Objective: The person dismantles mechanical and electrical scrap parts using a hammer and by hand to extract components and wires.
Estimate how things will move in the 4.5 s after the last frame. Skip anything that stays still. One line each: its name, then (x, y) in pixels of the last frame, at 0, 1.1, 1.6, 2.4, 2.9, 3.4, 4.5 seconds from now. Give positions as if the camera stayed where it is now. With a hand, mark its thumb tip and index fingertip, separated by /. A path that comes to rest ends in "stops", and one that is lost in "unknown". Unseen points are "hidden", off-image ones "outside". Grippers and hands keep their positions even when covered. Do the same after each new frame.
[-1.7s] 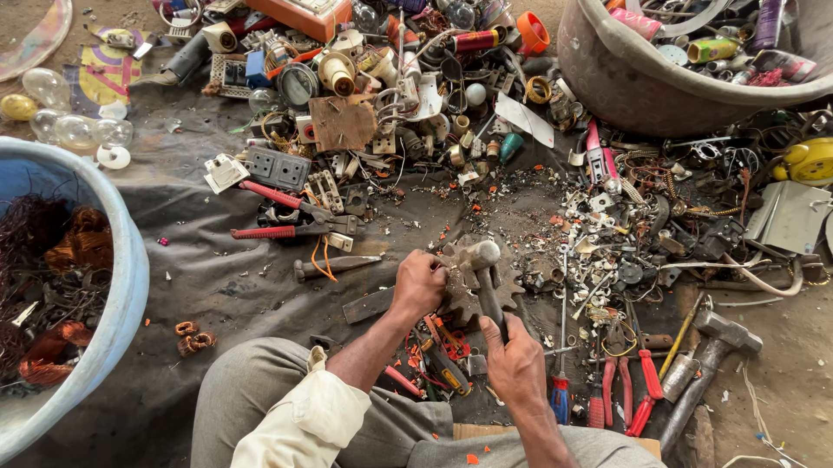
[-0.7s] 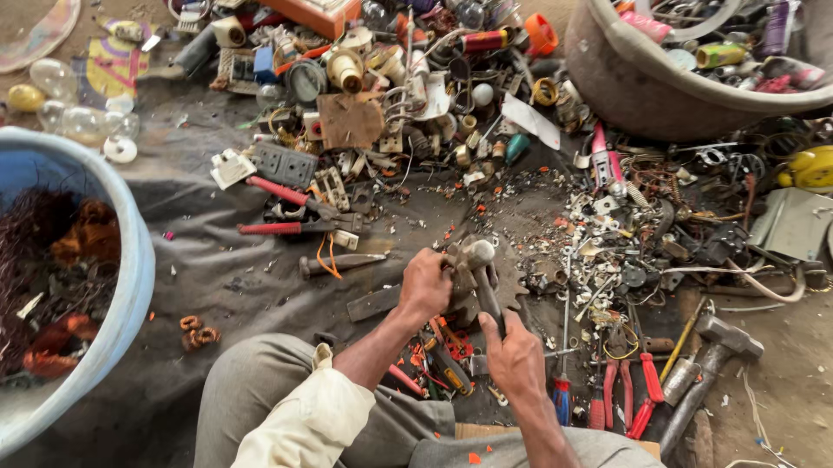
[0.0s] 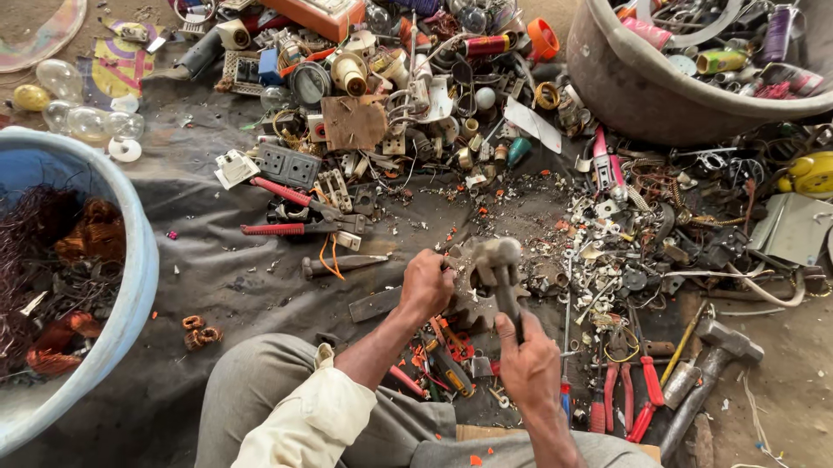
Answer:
small steel hammer: (504, 283) (509, 309) (514, 302) stops
small brass fitting: (450, 265) (449, 269) (423, 272) (432, 264) (450, 274) (471, 285) (462, 302)
left hand: (448, 274)/(450, 272) (451, 271)/(448, 265) (422, 276)/(419, 273) (432, 259)/(431, 257) (432, 268)/(432, 266) (463, 287)/(467, 291) (456, 298)/(464, 299)
right hand: (501, 319)/(509, 319) (488, 325)/(513, 342) (464, 272)/(470, 260) (508, 288)/(488, 278) (482, 250)/(428, 240) (483, 287)/(483, 266) (474, 299)/(465, 300)

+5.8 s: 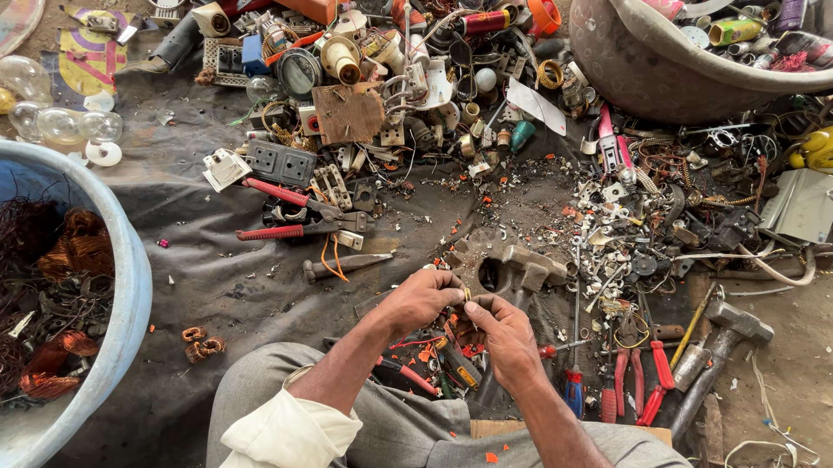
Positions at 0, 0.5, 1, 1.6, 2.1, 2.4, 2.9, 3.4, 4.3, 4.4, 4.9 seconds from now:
small brass fitting: (466, 295) (465, 299) (467, 295) (466, 294) (465, 299) (464, 302) (482, 294) (501, 286) hidden hidden hidden
thin red wire: (414, 342) (414, 342) (414, 342) (414, 342) (414, 342) (414, 342) (414, 342) (413, 345) (444, 298) (441, 297) (433, 306)
left hand: (462, 296)/(465, 302) (462, 298)/(463, 298) (462, 298)/(461, 301) (463, 295)/(459, 301) (460, 296)/(459, 299) (460, 297)/(457, 299) (452, 294)/(453, 299) (449, 283)/(456, 272) (459, 269)/(457, 260) (454, 268)/(453, 260) (451, 271)/(452, 264)
right hand: (472, 304)/(463, 306) (471, 305)/(465, 303) (472, 304)/(474, 296) (470, 304)/(472, 301) (469, 305)/(471, 302) (466, 310)/(470, 308) (483, 301)/(474, 304) (507, 287)/(503, 283) (504, 340)/(523, 326) (496, 338)/(523, 326) (513, 349)/(541, 315)

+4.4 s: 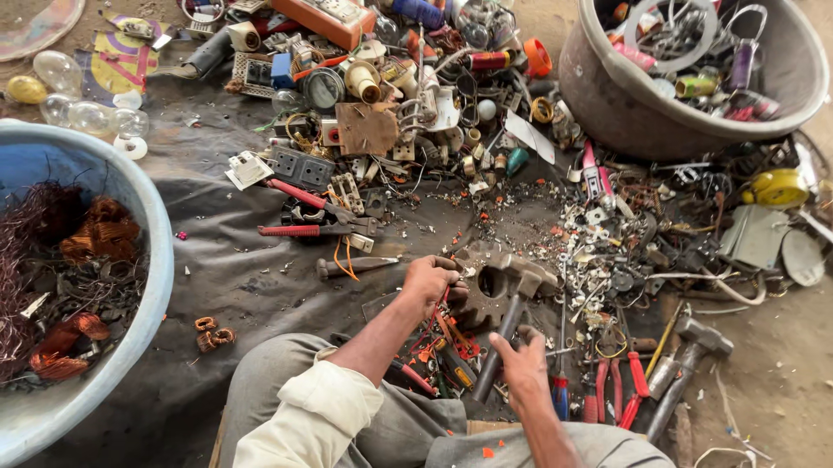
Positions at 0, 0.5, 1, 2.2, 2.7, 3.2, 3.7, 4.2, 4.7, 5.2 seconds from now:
small steel hammer: (514, 312) (528, 307) (515, 297) (503, 306) (503, 306) (503, 306) (504, 309) (494, 300) (491, 302) (494, 293)
thin red wire: (444, 299) (437, 307) (432, 311) (475, 311) (484, 305) (473, 320) (453, 283) hidden hidden hidden
left hand: (456, 273)/(455, 266) (454, 275)/(455, 269) (454, 275)/(456, 268) (476, 291)/(480, 300) (482, 300)/(484, 303) (483, 294)/(482, 295) (457, 286)/(448, 289) (448, 283)/(447, 290) stops
right hand: (494, 339)/(519, 330) (514, 345)/(539, 316) (502, 337)/(521, 316) (500, 318)/(488, 327) (497, 318)/(487, 324) (467, 331)/(463, 344) (496, 321)/(498, 323) (491, 336)/(515, 301) (490, 344)/(512, 313) (492, 332)/(515, 301)

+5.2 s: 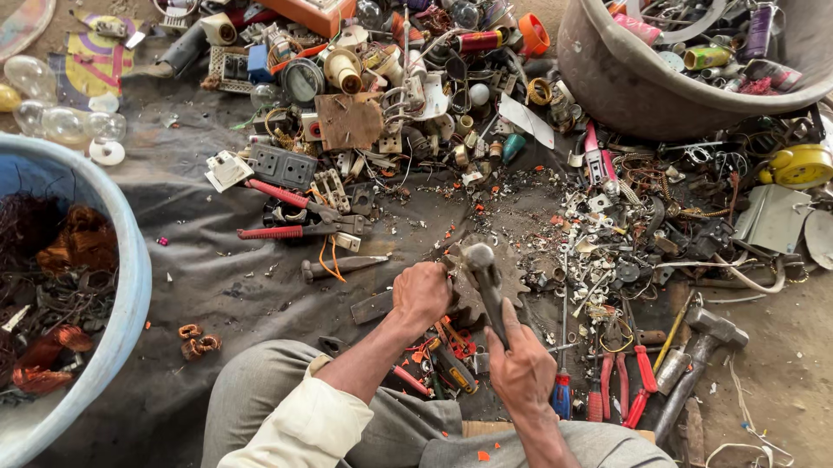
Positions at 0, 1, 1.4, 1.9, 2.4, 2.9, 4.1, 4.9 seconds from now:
small steel hammer: (489, 291) (480, 308) (480, 308) (480, 308) (480, 308) (480, 308) (504, 307) (497, 306)
thin red wire: hidden (493, 319) (488, 319) (487, 370) (469, 376) (456, 327) (451, 280) (448, 281)
left hand: (439, 285)/(443, 283) (485, 320)/(481, 317) (483, 310)/(479, 310) (476, 368)/(458, 368) (462, 355)/(439, 361) (442, 315)/(429, 339) (444, 276)/(432, 287) (444, 279)/(432, 285)
right hand: (488, 331)/(511, 298) (503, 320)/(504, 314) (494, 326)/(486, 342) (505, 367)/(502, 385) (495, 389)/(494, 404) (488, 340)/(482, 343) (492, 336)/(515, 315) (490, 331)/(505, 319)

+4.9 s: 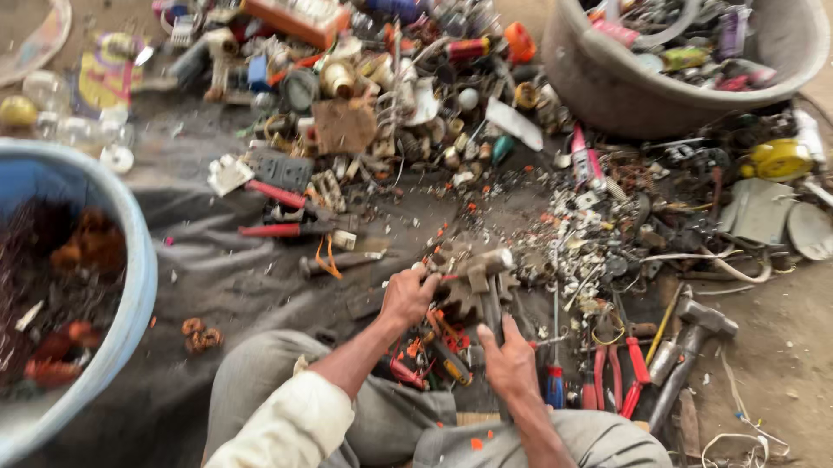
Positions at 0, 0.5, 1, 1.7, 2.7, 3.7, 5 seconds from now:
small steel hammer: (491, 299) (509, 336) (494, 345) stops
heavy metal gear: (474, 286) (474, 286) (474, 286) (482, 230) (465, 151) stops
thin red wire: (445, 278) (448, 265) (429, 257) (427, 246) (430, 243) (432, 248) (431, 257)
left hand: (441, 276)/(430, 283) (440, 263)/(440, 278) (424, 260)/(426, 267) (421, 248)/(422, 257) (422, 247)/(426, 258) (426, 250)/(431, 262) (435, 257)/(440, 263)
right hand: (486, 326)/(501, 315) (488, 343)/(494, 350) (486, 314)/(506, 295) (479, 227)/(490, 194) (492, 296)/(488, 286) (483, 274)/(481, 272) (466, 271)/(466, 253)

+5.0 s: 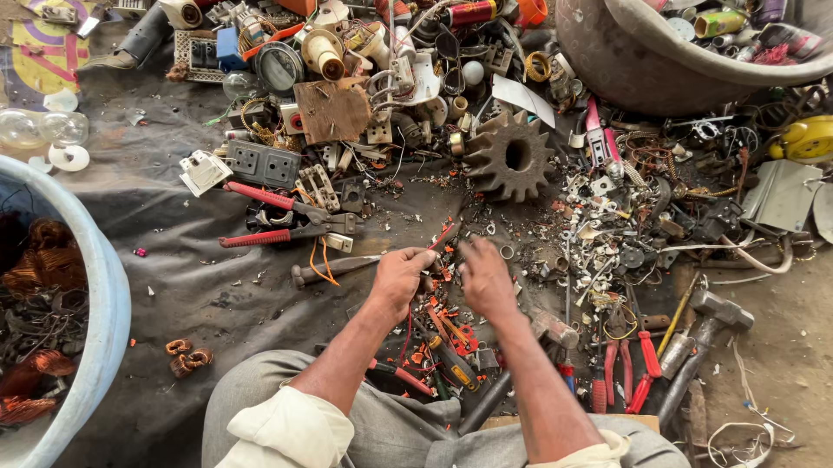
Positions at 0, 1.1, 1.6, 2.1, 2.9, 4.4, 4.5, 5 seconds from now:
thin red wire: (427, 254) (392, 209) (350, 182) (363, 186) (369, 193) (378, 200) stops
orange plastic strip: (454, 329) (454, 329) (454, 329) (475, 309) (502, 282) (527, 284) (527, 284) (522, 276)
left hand: (431, 254)/(437, 260) (388, 213)/(389, 217) (348, 191)/(346, 192) (362, 194)/(359, 195) (368, 198)/(367, 201) (375, 206)/(372, 209) stops
right hand: (463, 264)/(462, 244) (526, 267)/(524, 259) (475, 270)/(484, 248) (440, 325)/(430, 307) (491, 312)/(499, 297) (496, 351)/(481, 317) (483, 362)/(466, 324) (515, 292)/(517, 288)

